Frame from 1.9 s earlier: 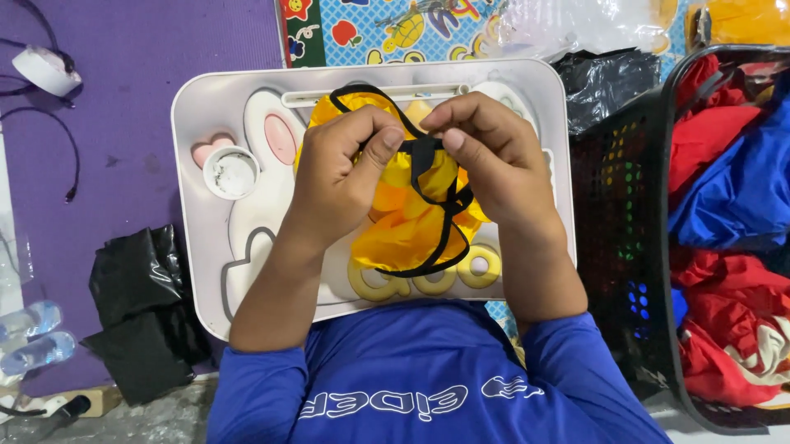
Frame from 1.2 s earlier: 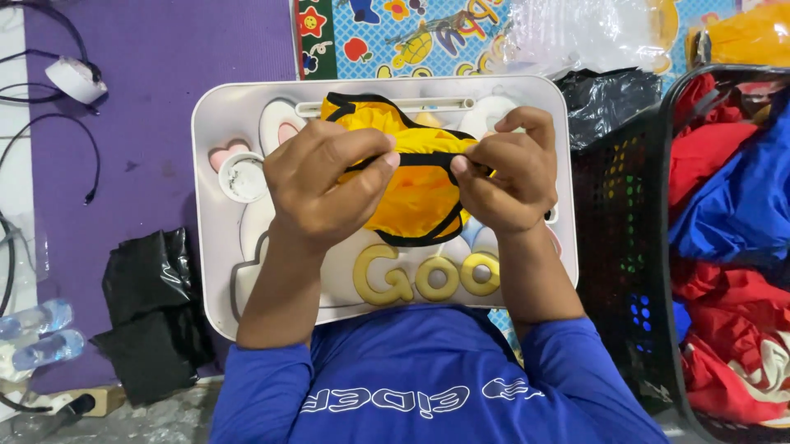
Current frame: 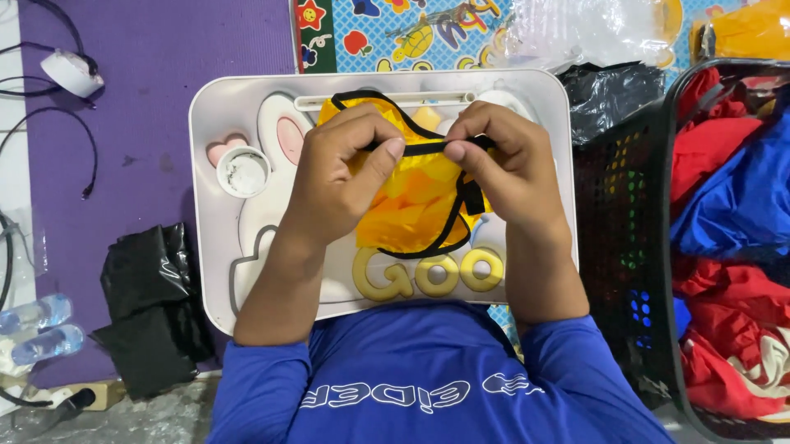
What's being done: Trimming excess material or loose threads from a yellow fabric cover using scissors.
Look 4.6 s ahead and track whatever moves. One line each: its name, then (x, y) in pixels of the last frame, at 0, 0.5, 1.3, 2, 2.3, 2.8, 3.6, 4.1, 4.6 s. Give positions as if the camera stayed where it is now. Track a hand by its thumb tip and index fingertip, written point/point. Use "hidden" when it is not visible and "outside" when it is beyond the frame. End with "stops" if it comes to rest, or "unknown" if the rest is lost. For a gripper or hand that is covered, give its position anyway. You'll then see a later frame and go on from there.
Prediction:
yellow fabric cover with black trim: (411, 176) (413, 174) (419, 170) (401, 170) (396, 175) (394, 162) stops
left hand: (396, 140)/(405, 163) (385, 135)/(395, 154) (373, 126)/(361, 143) (396, 157)/(394, 153) (385, 162)/(388, 157) (374, 164)/(373, 183) (388, 169)/(378, 168) (350, 174)/(355, 180) (386, 179)/(391, 174)
right hand: (449, 150)/(448, 151) (489, 125)/(481, 127) (488, 122)/(502, 150) (438, 144)/(434, 147) (426, 151)/(425, 151) (442, 158)/(440, 174) (428, 160)/(428, 154) (478, 150)/(469, 151) (407, 173)/(410, 151)

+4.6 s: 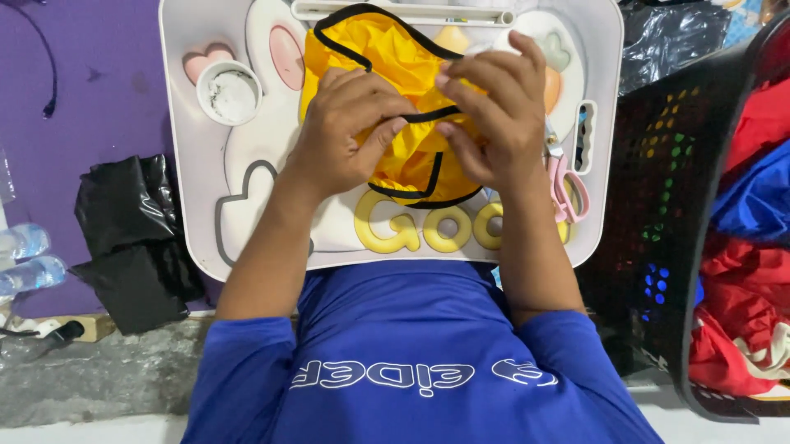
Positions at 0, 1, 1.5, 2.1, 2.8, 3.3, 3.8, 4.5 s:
yellow fabric cover with black trim: (410, 105) (409, 121) (413, 123) (417, 125) (411, 129) stops
left hand: (403, 124)/(411, 118) (364, 106)/(355, 138) (385, 99)/(386, 105) (387, 99)/(389, 108) (385, 107)/(382, 123) (376, 114)/(381, 117) (392, 108)/(393, 99) (350, 86)/(346, 103)
right hand: (431, 119)/(437, 89) (509, 93)/(511, 110) (480, 98)/(477, 97) (472, 92)/(471, 93) (459, 97)/(459, 107) (463, 91)/(459, 102) (440, 117)/(446, 102) (494, 86)/(498, 110)

